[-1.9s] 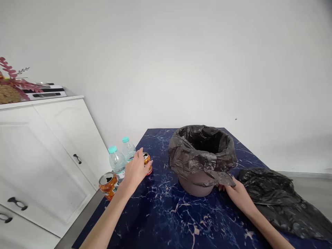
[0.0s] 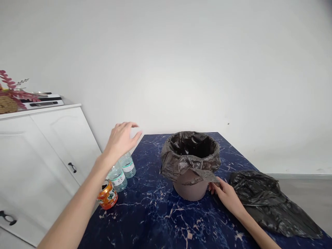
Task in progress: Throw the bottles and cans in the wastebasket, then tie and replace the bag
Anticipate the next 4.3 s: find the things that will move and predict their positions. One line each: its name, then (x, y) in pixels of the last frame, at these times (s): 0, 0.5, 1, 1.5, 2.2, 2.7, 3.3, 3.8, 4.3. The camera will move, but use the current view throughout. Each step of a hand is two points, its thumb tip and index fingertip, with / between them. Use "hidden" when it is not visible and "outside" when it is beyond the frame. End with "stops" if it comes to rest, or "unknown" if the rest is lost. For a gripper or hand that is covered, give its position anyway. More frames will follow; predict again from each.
clear bottle with teal cap: (128, 165) (127, 163) (145, 125) (190, 140) (191, 143) (195, 150) stops
clear bottle with teal cap: (117, 176) (117, 176) (117, 176) (117, 176) (117, 176) (117, 176) (117, 176) (124, 168) (177, 118)
left hand: (141, 132)/(139, 128) (132, 148)/(129, 144) (145, 116)/(138, 104) (202, 124)/(202, 109) (202, 130)/(203, 118) (193, 140)/(193, 136) (125, 155)/(115, 147) (129, 151)/(127, 146) (180, 101)/(174, 93)

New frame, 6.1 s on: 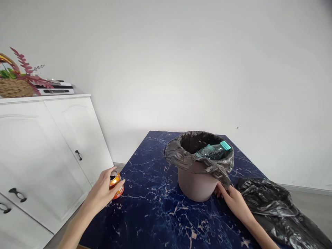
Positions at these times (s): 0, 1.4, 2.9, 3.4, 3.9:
black trash bag: (199, 156) (199, 156) (209, 141) (212, 150) (208, 142)
right hand: (217, 184)/(217, 193) (216, 182)/(216, 190) (270, 124)/(270, 126) (258, 168)/(254, 163) (237, 131)/(223, 125)

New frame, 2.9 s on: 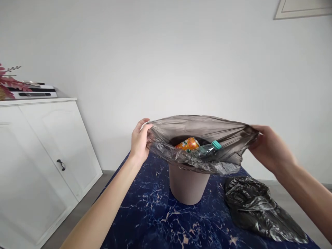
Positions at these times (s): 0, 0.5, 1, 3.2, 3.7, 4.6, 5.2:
black trash bag: (197, 146) (200, 154) (197, 147) (197, 147) (198, 146) (192, 151) (191, 151)
left hand: (154, 126)/(150, 121) (145, 156)/(149, 147) (180, 143)/(182, 129) (205, 145)/(182, 117) (192, 147)/(189, 137) (182, 140)/(187, 143) (182, 132)/(190, 142)
right hand: (249, 129)/(248, 131) (242, 169)/(239, 164) (221, 136)/(209, 130) (181, 127)/(182, 135) (186, 119)/(185, 133) (206, 144)/(187, 145) (207, 137)/(195, 134)

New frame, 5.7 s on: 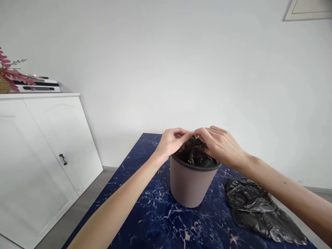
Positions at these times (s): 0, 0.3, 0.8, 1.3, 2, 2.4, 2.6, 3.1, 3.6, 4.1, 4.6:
black trash bag: (195, 152) (193, 153) (194, 153) (196, 156) (192, 153) (185, 153) (189, 149) (239, 106) (240, 146) (230, 156) (224, 162)
mauve plastic wastebasket: (192, 178) (192, 178) (192, 178) (192, 178) (192, 178) (192, 178) (190, 177) (192, 173) (193, 171) (196, 167) (184, 161)
left hand: (195, 134)/(195, 137) (189, 136)/(187, 140) (178, 137)/(176, 140) (192, 143)/(187, 135) (177, 145)/(181, 135) (178, 144)/(173, 135) (189, 156)/(171, 134) (193, 171)/(182, 145) (197, 171)/(183, 156) (199, 172)/(187, 160) (187, 163)/(178, 154)
right hand: (209, 142)/(196, 140) (209, 147)/(204, 151) (206, 149)/(207, 147) (203, 148)/(203, 145) (199, 152)/(202, 147) (190, 153)/(195, 155) (192, 138)/(197, 141) (273, 85)/(276, 86) (260, 133)/(263, 134) unknown

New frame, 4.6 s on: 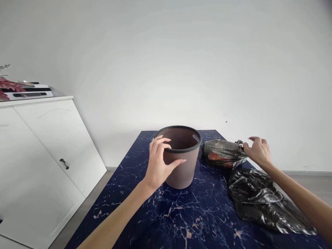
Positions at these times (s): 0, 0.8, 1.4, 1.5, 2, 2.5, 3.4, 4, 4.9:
mauve plastic wastebasket: (180, 158) (138, 153) (128, 144) stops
left hand: (183, 159)/(173, 151) (141, 149)/(131, 143) (145, 148)/(137, 136) (155, 161)/(152, 149) (160, 170)/(163, 172) (162, 173)/(165, 175) (163, 174)/(165, 176) (162, 173)/(165, 174) (163, 176)/(162, 172)

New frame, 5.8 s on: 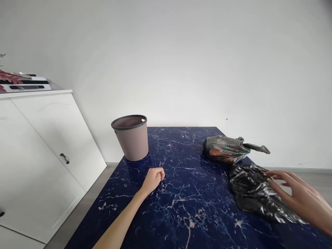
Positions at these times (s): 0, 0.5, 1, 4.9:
mauve plastic wastebasket: (132, 138) (132, 138) (145, 148) (180, 157)
black trash bag: (258, 193) (256, 189) (252, 203) hidden
left hand: (168, 173)/(167, 170) (145, 143)/(144, 137) (150, 137)/(147, 138) outside/(239, 224)
right hand: (266, 182)/(264, 176) (253, 194)/(250, 185) (241, 190)/(241, 192) (213, 188)/(220, 193)

